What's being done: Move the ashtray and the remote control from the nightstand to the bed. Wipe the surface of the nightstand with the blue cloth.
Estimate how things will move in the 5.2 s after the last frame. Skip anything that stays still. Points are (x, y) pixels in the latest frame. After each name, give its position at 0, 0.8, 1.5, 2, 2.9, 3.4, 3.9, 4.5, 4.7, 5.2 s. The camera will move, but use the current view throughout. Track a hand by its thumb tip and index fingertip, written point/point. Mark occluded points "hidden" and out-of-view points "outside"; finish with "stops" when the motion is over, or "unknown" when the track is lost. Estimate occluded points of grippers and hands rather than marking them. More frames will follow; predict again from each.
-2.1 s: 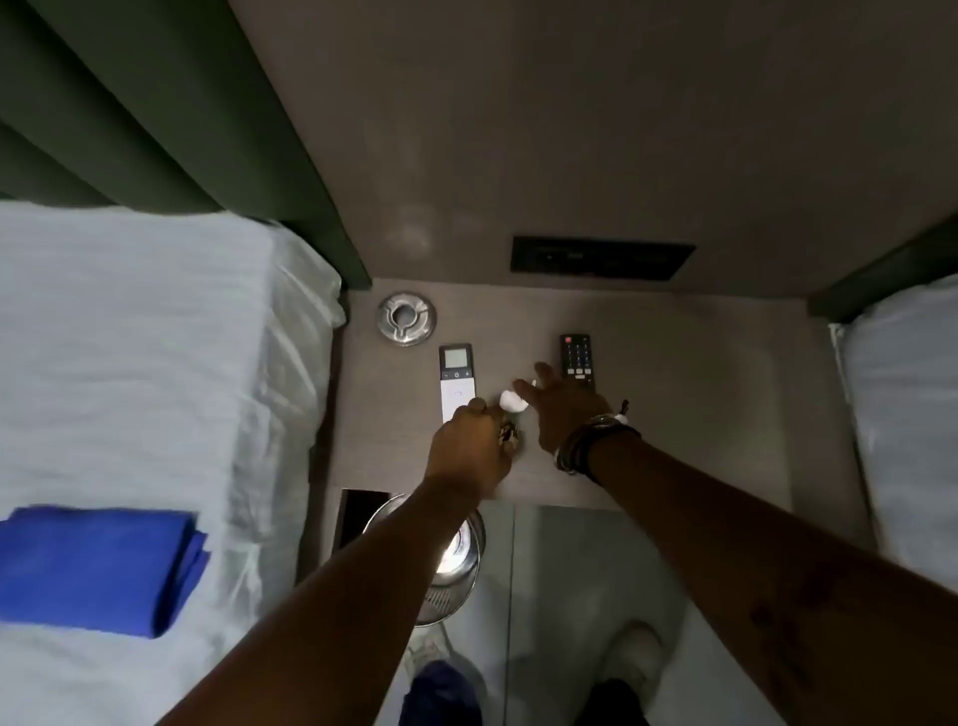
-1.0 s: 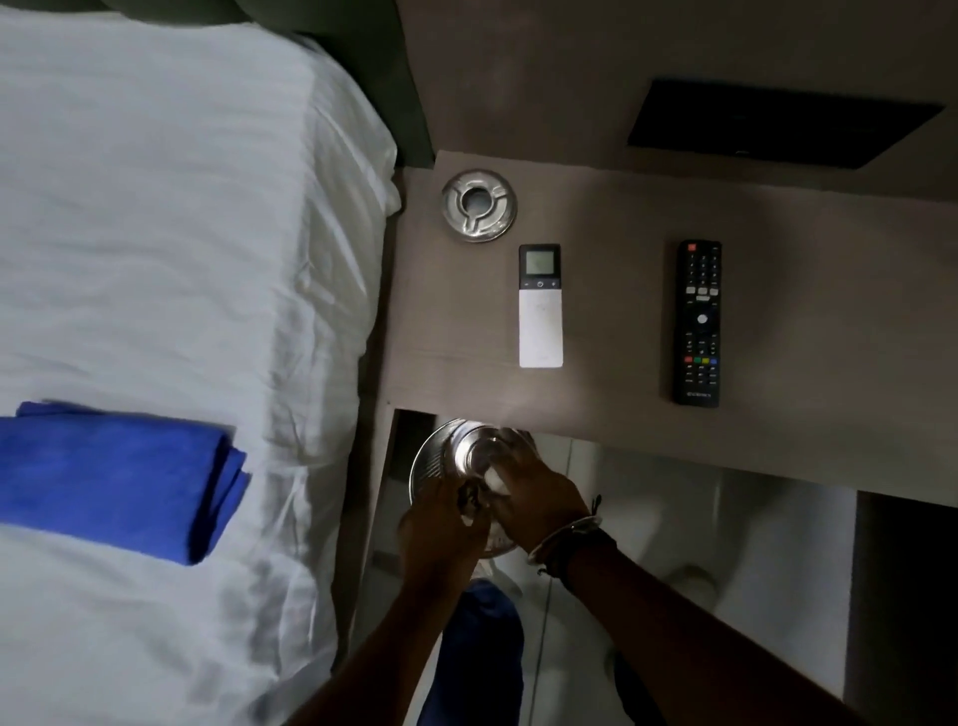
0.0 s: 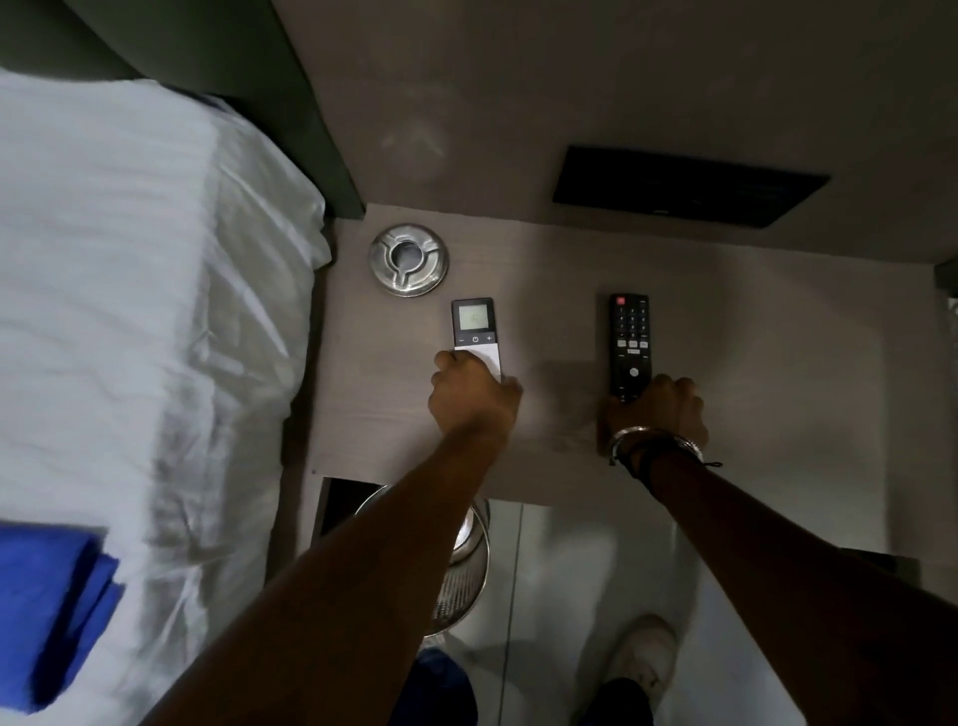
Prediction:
round steel ashtray: (409, 259) hidden hidden (397, 251) (395, 264) (97, 310) outside outside stops
white air conditioner remote: (477, 347) (124, 287) outside outside stops
black TV remote: (632, 362) (293, 201) (55, 174) (92, 184) stops
blue cloth: (48, 611) (48, 611) (48, 611) (48, 611) (48, 611) (48, 611) (48, 611) (28, 536) (61, 521) (475, 414)
left hand: (515, 375)/(462, 360) (166, 270)/(152, 319) outside (343, 253)/(341, 250) (356, 260)/(358, 272) outside/(28, 351) outside outside outside (191, 342)/(188, 317)
right hand: (612, 401)/(649, 400) (289, 263)/(325, 227) (36, 209)/(82, 178) (412, 250)/(442, 266) (408, 252)/(413, 267) (115, 285)/(143, 291) outside/(16, 379) outside outside (474, 406)/(479, 352)

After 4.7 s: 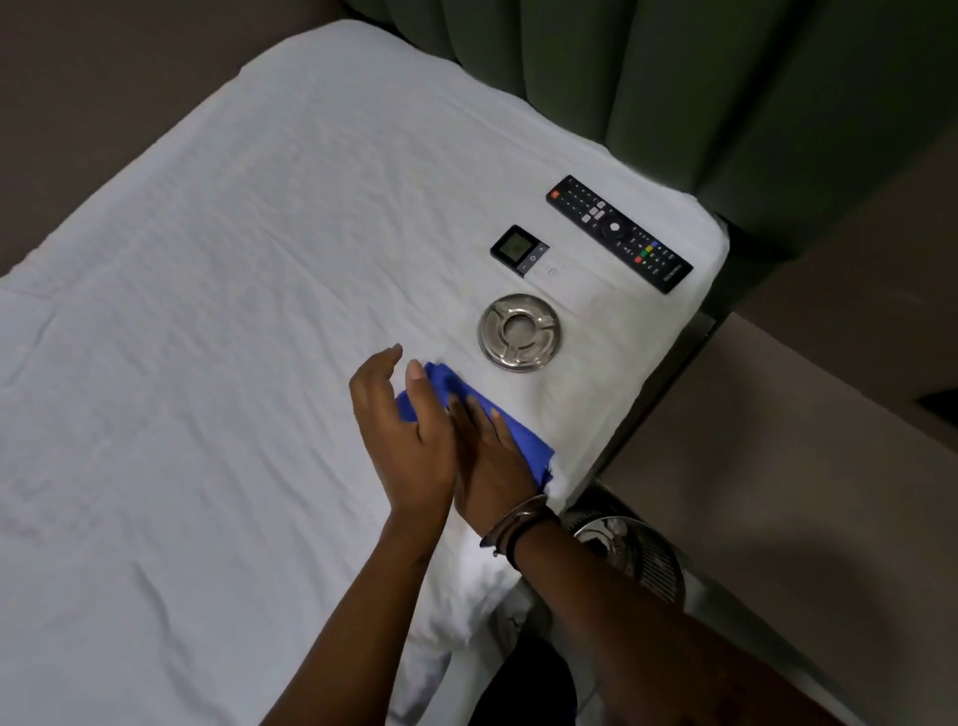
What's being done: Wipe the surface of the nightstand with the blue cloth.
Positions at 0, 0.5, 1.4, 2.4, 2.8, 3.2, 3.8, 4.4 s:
blue cloth: (476, 421) (825, 539) (886, 492) (733, 365) (928, 495) outside outside (735, 494)
left hand: (409, 369)/(402, 352) (748, 414)/(716, 385) (717, 482)/(701, 438) (712, 481)/(690, 435) (711, 484)/(685, 435) (679, 469)/(667, 422) (771, 517)/(745, 463) (689, 467)/(673, 434)
right hand: (442, 465)/(441, 408) (865, 546)/(878, 509) (843, 490)/(877, 469) (718, 389)/(716, 358) (895, 503)/(915, 475) outside outside (699, 502)/(726, 477)

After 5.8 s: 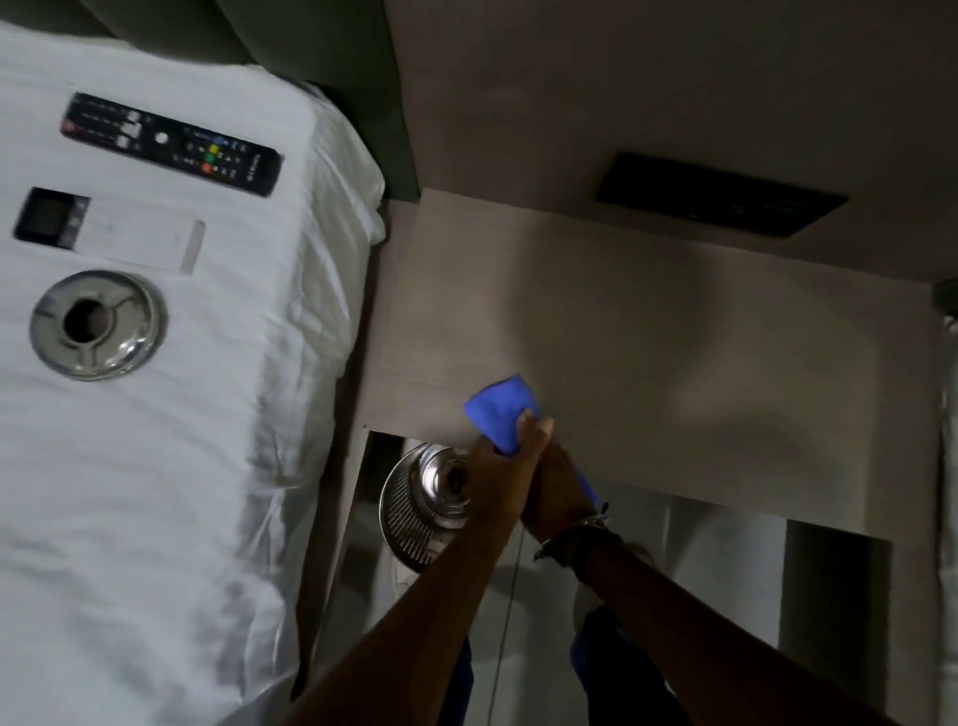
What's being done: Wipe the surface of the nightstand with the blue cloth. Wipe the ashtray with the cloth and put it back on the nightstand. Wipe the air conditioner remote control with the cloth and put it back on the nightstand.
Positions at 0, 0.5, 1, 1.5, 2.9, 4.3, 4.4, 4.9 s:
round steel ashtray: (96, 323) (96, 323) (96, 323) (46, 332) (350, 356) (503, 346) (502, 342) (510, 345)
blue cloth: (512, 421) (326, 423) (14, 491) (21, 397) (322, 277) (649, 380) (649, 381) (563, 357)
left hand: (542, 419)/(535, 438) (282, 396)/(313, 385) outside outside/(27, 353) (329, 335)/(332, 299) (491, 346)/(495, 345) (485, 342)/(489, 339) (312, 262)/(319, 268)
right hand: (519, 482)/(519, 432) (359, 431)/(388, 368) (64, 462)/(53, 441) outside/(32, 392) (319, 335)/(312, 256) (675, 371)/(666, 355) (674, 371)/(664, 361) unknown

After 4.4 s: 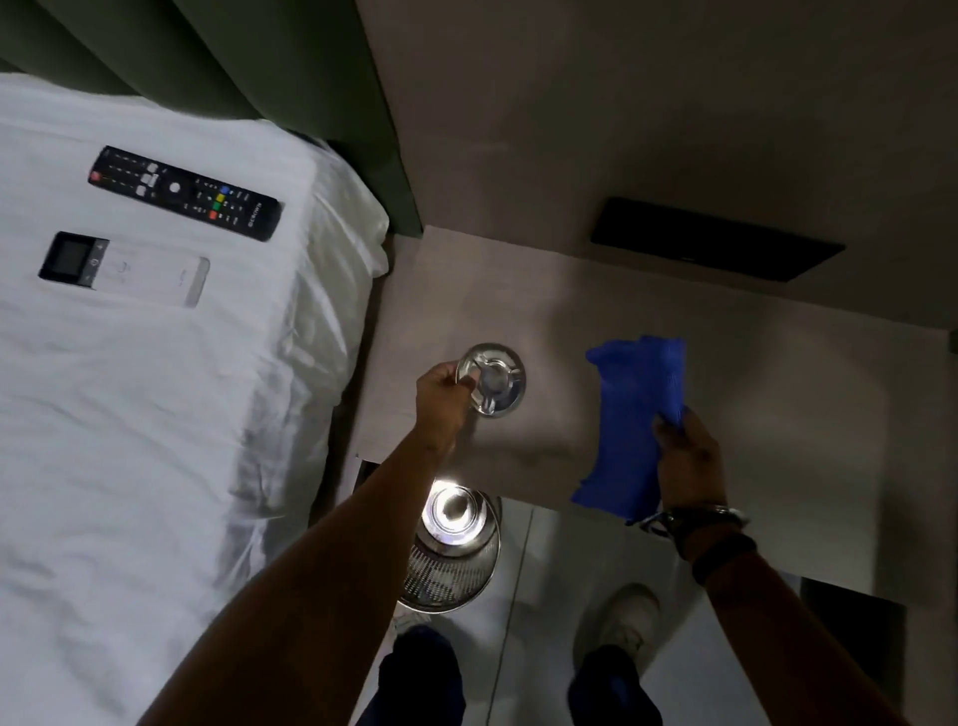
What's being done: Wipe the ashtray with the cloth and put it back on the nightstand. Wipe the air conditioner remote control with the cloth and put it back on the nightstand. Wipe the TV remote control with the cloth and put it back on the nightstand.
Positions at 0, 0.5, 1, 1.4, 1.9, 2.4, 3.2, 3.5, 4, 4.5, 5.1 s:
white air conditioner remote: (126, 269) (126, 269) (141, 255) (237, 325) (501, 393) (570, 421) (613, 415) (631, 382) stops
black TV remote: (184, 192) (184, 192) (184, 192) (184, 192) (184, 192) (184, 192) (184, 192) (184, 192) (184, 192) (190, 192) (447, 390)
blue cloth: (632, 427) (540, 402) (428, 372) (429, 336) (503, 330) (603, 403) (727, 466) (728, 429) (702, 389) (509, 332) (533, 314)
left hand: (475, 378)/(479, 375) (297, 306)/(306, 311) (154, 237)/(143, 242) (224, 291)/(236, 280) (493, 310)/(533, 316) (539, 346)/(608, 366) (626, 393)/(623, 397) (637, 368)/(627, 366) (490, 294)/(502, 294) (192, 160)/(164, 192) (413, 330)/(475, 377)

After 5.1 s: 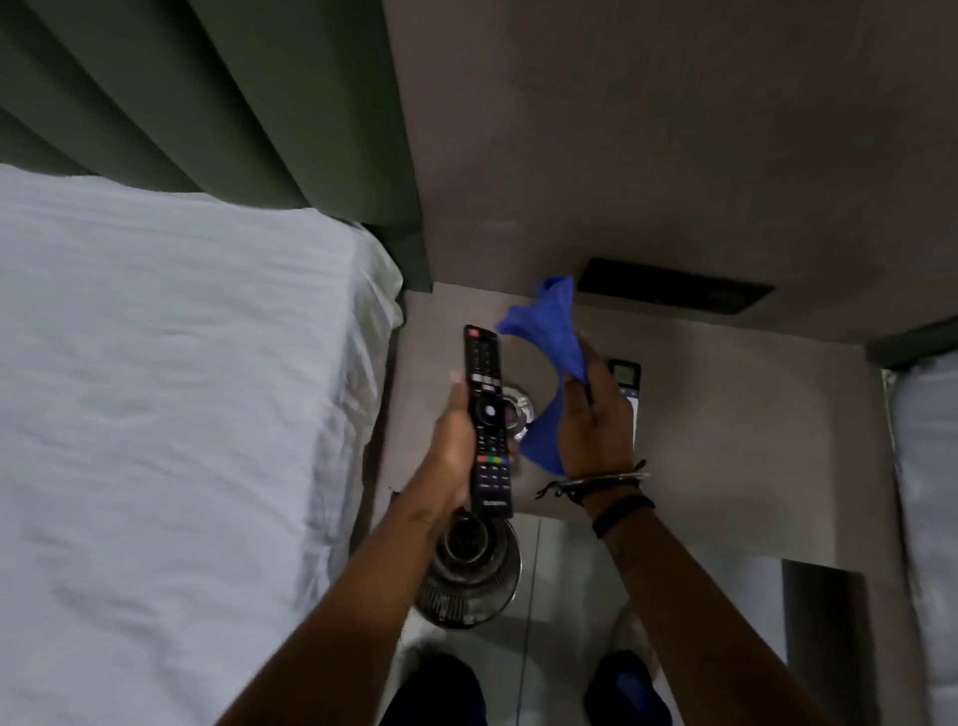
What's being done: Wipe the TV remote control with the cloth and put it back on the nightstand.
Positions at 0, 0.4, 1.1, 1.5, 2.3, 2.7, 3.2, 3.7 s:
black TV remote: (488, 421) (661, 452) (764, 464) (742, 451) (708, 431) stops
blue cloth: (558, 356) (682, 405) (921, 385) (789, 460) (821, 489) (776, 478) (314, 369) (218, 424)
left hand: (458, 374)/(512, 408) (683, 406)/(692, 410) (763, 422)/(791, 447) unknown
right hand: (572, 375)/(580, 336) (694, 455)/(688, 402) (924, 416)/(913, 392) (800, 514)/(795, 463) (846, 508)/(838, 481) (799, 481)/(786, 454) (365, 445)/(336, 381) (273, 504)/(240, 453)

